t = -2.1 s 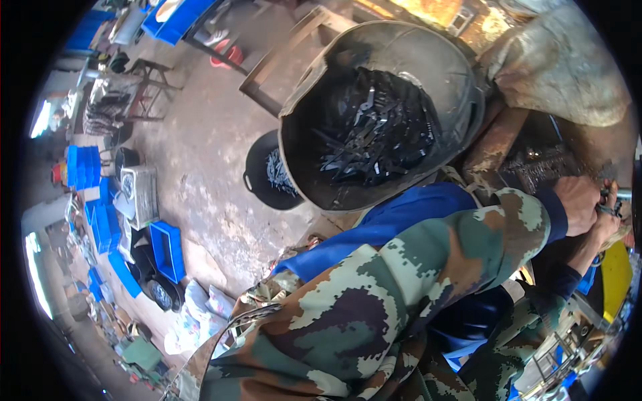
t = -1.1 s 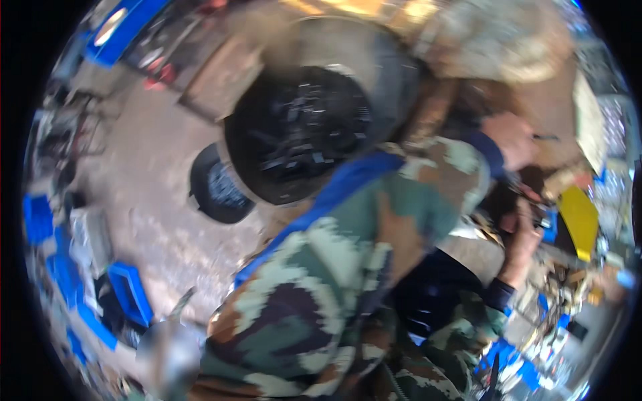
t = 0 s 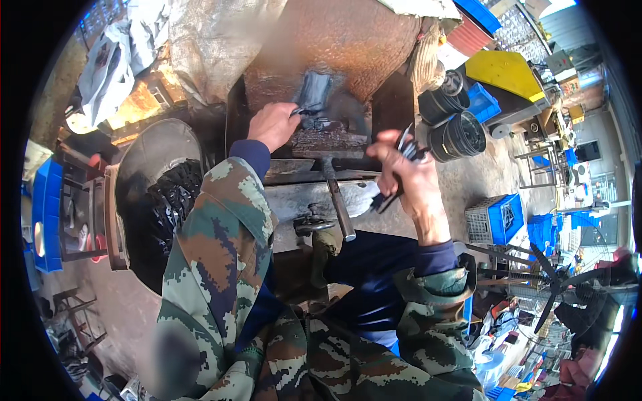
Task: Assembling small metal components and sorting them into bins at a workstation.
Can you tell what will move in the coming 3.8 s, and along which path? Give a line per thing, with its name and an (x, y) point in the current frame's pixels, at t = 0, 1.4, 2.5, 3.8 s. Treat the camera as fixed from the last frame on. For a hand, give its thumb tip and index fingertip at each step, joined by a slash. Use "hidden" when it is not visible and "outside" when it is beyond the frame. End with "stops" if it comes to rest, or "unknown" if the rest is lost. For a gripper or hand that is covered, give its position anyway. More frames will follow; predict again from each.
bunch of dark metal blades: (399, 170) (396, 166) (380, 130) (361, 122)
thin dark metal picking tool: (301, 111) (302, 112) (324, 84) (342, 83)
left hand: (296, 114)/(292, 112) (295, 120)/(300, 116) (339, 99)/(351, 96) (366, 102)/(363, 98)
right hand: (382, 153)/(381, 142) (418, 124)/(410, 121) (408, 101)/(405, 98) (351, 165)/(347, 144)

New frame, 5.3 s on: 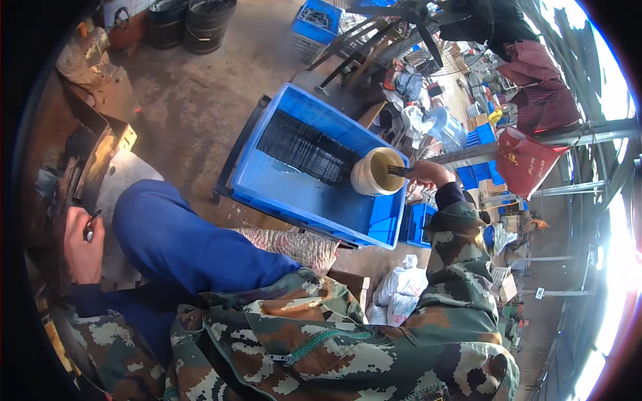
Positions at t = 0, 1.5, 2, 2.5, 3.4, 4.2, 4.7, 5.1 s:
bunch of dark metal blades: (400, 171) (390, 179) (402, 179) (283, 151) (253, 187) (261, 184) hidden hidden
thin dark metal picking tool: (91, 225) hidden hidden hidden (50, 254) hidden hidden hidden
right hand: (407, 176)/(416, 183) (393, 186)/(391, 198) (404, 184)/(400, 193) (290, 162)/(285, 172) (248, 179)/(254, 198) (266, 180)/(263, 181) (226, 118)/(225, 116) unknown

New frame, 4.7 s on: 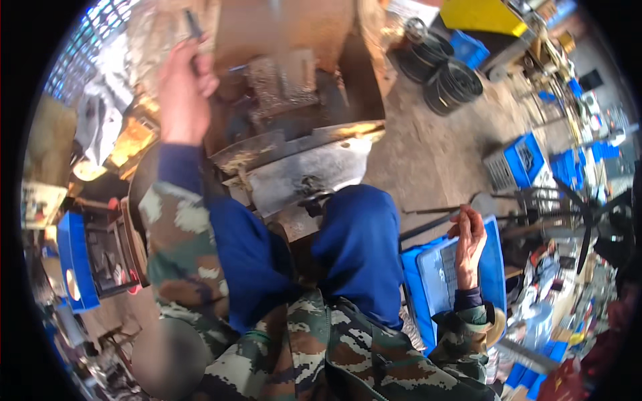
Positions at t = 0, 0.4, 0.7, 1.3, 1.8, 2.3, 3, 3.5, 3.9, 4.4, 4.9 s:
steel lever handle: (276, 18) (276, 18) (301, 11) (295, 9) (303, 9) (305, 8) (311, 4) (308, 4) (318, 38) (315, 163) (316, 163)
thin dark metal picking tool: (194, 30) (258, 40) (285, 30) (280, 31) (275, 30) (268, 33) (271, 29) (274, 19) (269, 32) (268, 64) (276, 93)
left hand: (193, 44)/(205, 37) (264, 54)/(272, 56) (279, 45)/(288, 45) (280, 39)/(285, 52) (273, 38)/(279, 49) (266, 50)/(271, 50) (269, 47)/(274, 47) (272, 39)/(272, 40) (270, 48)/(276, 59) (267, 75)/(268, 84) (271, 101)/(272, 99)
right hand: (464, 214)/(460, 208) (332, 39)/(340, 37) (310, 27)/(314, 22) (300, 33)/(303, 33) (313, 32)/(309, 27) (311, 33)/(313, 29) (320, 29)/(315, 27) (321, 29)/(314, 28) (315, 59)/(319, 58) (325, 157)/(308, 142) (319, 93)/(315, 87)

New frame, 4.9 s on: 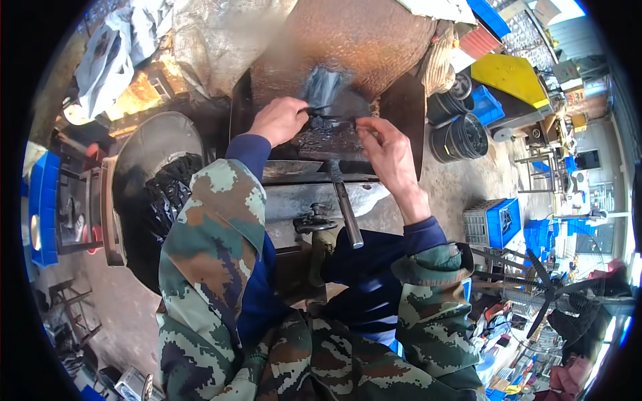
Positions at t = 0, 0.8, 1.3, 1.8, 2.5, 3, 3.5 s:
thin dark metal picking tool: (313, 108) (310, 89) (323, 118) hidden hidden hidden hidden
single flat steel plier blade: (343, 119) (367, 116) (377, 124) (380, 123) (384, 121) (386, 121) (380, 121)
left hand: (306, 116)/(306, 113) (298, 99)/(301, 101) (300, 123)/(312, 118) (304, 116)/(309, 112) (381, 147)/(370, 142) (378, 144)/(368, 142) (365, 134)/(356, 134)
right hand: (366, 134)/(363, 124) (382, 109)/(374, 102) (394, 116)/(384, 108) unknown

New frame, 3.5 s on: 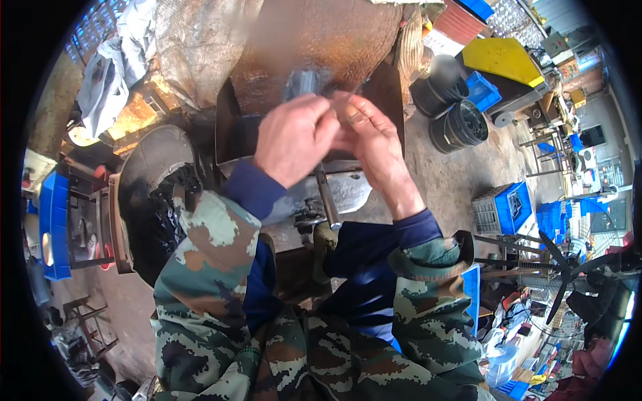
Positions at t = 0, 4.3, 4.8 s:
left hand: (332, 115)/(325, 117) (295, 215)/(301, 223) (309, 209)/(318, 218)

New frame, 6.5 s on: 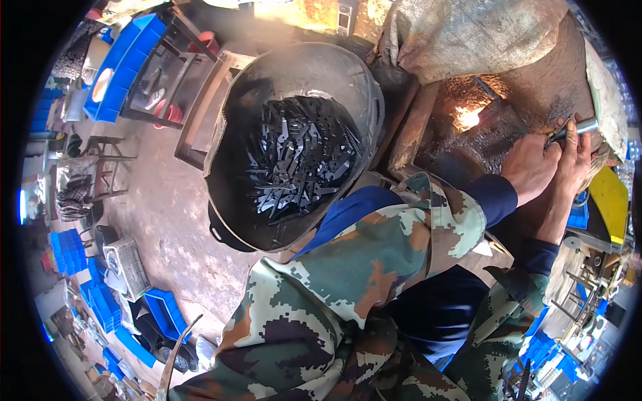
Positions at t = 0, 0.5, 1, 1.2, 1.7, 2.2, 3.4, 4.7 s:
steel lever handle: (574, 129) (581, 136) (567, 127) (568, 126) (563, 121) (559, 165) (469, 263) (469, 263)
thin dark metal picking tool: (553, 137) (559, 146) (511, 71) (512, 70) (515, 65) hidden (519, 150) (483, 154)
single flat steel plier blade: hidden hidden hidden hidden hidden hidden (526, 164) (542, 227)
left hand: (552, 147)/(546, 157) (555, 155)/(549, 172) (513, 97)/(516, 111) (511, 91)/(512, 106) (515, 92)/(517, 109) (520, 105)/(521, 121) (512, 162)/(505, 161) (464, 146)/(475, 147)
right hand: (570, 124)/(572, 115) (576, 131)/(576, 124) (561, 119)/(568, 110) (564, 118)/(565, 112) (556, 115)/(561, 109) (555, 158)/(557, 153) (536, 204)/(533, 187) (552, 236)/(552, 219)

